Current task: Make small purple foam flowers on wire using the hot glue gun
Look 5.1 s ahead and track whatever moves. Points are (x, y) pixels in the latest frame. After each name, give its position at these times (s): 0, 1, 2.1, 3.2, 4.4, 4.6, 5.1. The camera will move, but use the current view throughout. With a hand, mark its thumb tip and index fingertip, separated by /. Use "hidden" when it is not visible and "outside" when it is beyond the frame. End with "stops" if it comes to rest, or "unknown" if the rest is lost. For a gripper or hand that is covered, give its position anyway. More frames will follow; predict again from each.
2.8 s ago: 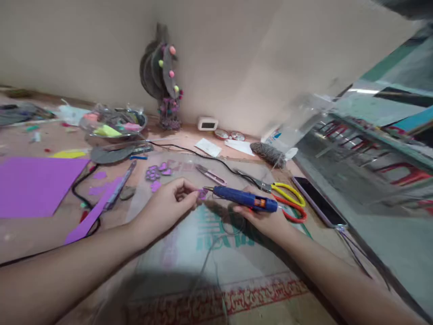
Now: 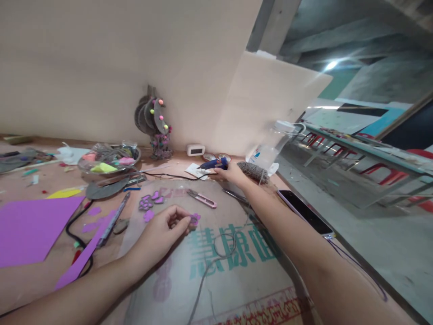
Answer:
thin gray string: (218, 255) (199, 276) (204, 240) (203, 244) (203, 247) stops
left hand: (191, 218)/(190, 222) (190, 220)/(189, 222) (192, 225)/(193, 233) (196, 227)/(197, 234) stops
right hand: (215, 169)/(217, 167) (207, 271)/(207, 275) (212, 222)/(206, 221) (207, 230)/(205, 227) (203, 236)/(206, 234) (203, 236)/(211, 238) (202, 239)/(202, 217)

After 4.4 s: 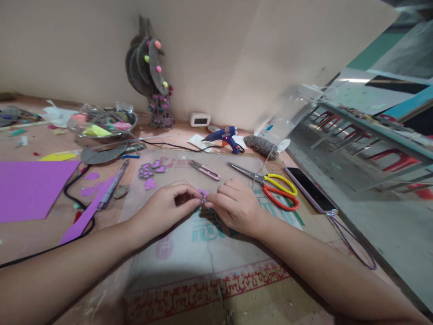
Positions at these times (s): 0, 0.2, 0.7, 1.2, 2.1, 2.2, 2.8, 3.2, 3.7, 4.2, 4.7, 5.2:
thin gray string: (206, 215) (206, 215) (207, 216) (207, 215) (208, 217) (208, 217) (208, 219) (208, 219) (207, 222) (208, 224) (206, 223) (209, 225)
left hand: (199, 200)/(201, 203) (200, 200)/(201, 204) (199, 198)/(200, 201) (200, 199)/(201, 202) (200, 198)/(201, 188) (200, 199)/(203, 191) (199, 199)/(204, 197) (198, 199)/(204, 197) (200, 200)/(205, 198) (199, 199)/(202, 201) (195, 197)/(200, 199) (196, 192)/(196, 196)
right hand: (208, 204)/(210, 203) (208, 205)/(216, 207) (207, 207)/(208, 186) (210, 200)/(203, 194) (215, 193)/(210, 191) (215, 193)/(210, 192) (211, 198)/(205, 192) (210, 200)/(201, 195) (207, 200)/(203, 197) (205, 201)/(199, 197) (210, 195)/(203, 188) (211, 184)/(200, 188)

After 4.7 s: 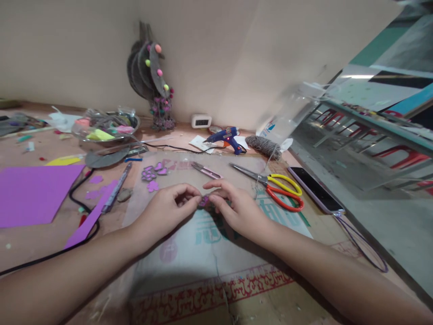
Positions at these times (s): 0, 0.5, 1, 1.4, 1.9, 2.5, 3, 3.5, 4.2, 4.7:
thin gray string: (210, 226) (213, 228) (213, 227) (212, 229) (211, 230) (212, 232) stops
right hand: (214, 197)/(206, 190) (215, 186)/(204, 190) (210, 189)/(202, 194) (213, 185)/(200, 190) (206, 192)/(200, 193) (206, 192)/(208, 197) (204, 196)/(207, 198) (210, 189)/(206, 197) (205, 194)/(206, 199) (204, 197)/(205, 201)

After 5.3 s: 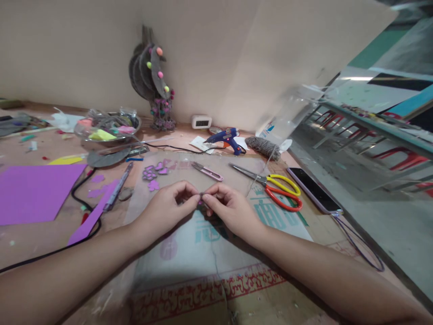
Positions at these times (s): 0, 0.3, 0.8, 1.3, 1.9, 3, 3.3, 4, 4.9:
blue hot glue gun: (223, 136) (223, 136) (223, 136) (223, 136) (228, 134) (245, 190) (243, 193) (241, 196) (240, 196)
small purple foam flower: (201, 200) (201, 197) (203, 192) (204, 193) (204, 189) stops
thin gray string: (211, 233) (210, 229) (211, 224) (212, 226) (219, 206) (211, 204) (210, 207) stops
left hand: (199, 197)/(198, 200) (198, 193)/(199, 201) (198, 193)/(196, 197) (201, 194)/(201, 198) (200, 188)/(199, 197) (196, 187)/(193, 194) (197, 189)/(193, 195) stops
right hand: (204, 196)/(204, 201) (205, 193)/(207, 198) (209, 190)/(205, 189) (211, 191)/(208, 201) (234, 146)/(237, 134) (233, 204)/(237, 200) (230, 206)/(237, 200) stops

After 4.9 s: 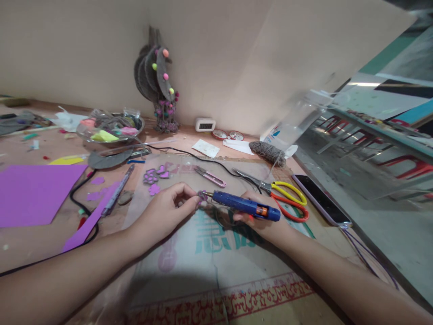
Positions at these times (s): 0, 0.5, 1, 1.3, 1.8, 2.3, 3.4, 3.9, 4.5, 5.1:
blue hot glue gun: (245, 206) (245, 205) (246, 205) (246, 204) (246, 204) (245, 205) (245, 206) (282, 176) (227, 141) (226, 141)
right hand: (232, 216)/(241, 212) (232, 215)/(241, 211) (232, 213)/(242, 210) (233, 214)/(242, 211) (233, 214)/(243, 211) (232, 215)/(242, 212) (231, 216)/(241, 212) (266, 184)/(254, 185) (223, 147)/(228, 147) (208, 208)/(213, 193)

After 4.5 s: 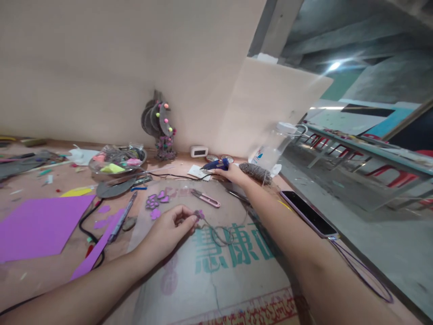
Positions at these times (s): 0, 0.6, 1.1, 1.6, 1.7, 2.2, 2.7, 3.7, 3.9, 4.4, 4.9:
small purple foam flower: (199, 215) (198, 213) (199, 214) (199, 216) (200, 216) (198, 220) (200, 221) (201, 223) stops
thin gray string: (214, 236) (206, 237) (206, 232) (206, 236) (206, 236) (206, 243) (206, 243) (207, 247) stops
left hand: (198, 216)/(195, 221) (196, 217)/(194, 221) (197, 217)/(195, 223) (197, 219)/(196, 223) (197, 218)/(198, 219) (196, 218)/(196, 225) (197, 220)/(199, 226) (197, 222)/(201, 228) (197, 223)/(202, 227) (201, 226)/(204, 225) (198, 222)/(201, 228)
right hand: (215, 171)/(220, 170) (204, 227)/(207, 212) (211, 221)/(206, 220) (205, 218)/(202, 222) (205, 218)/(203, 222) (202, 225)/(200, 221) (208, 224)/(202, 222) (201, 216)/(204, 219) (202, 215)/(204, 219) (201, 217)/(203, 220) (206, 214)/(201, 216)

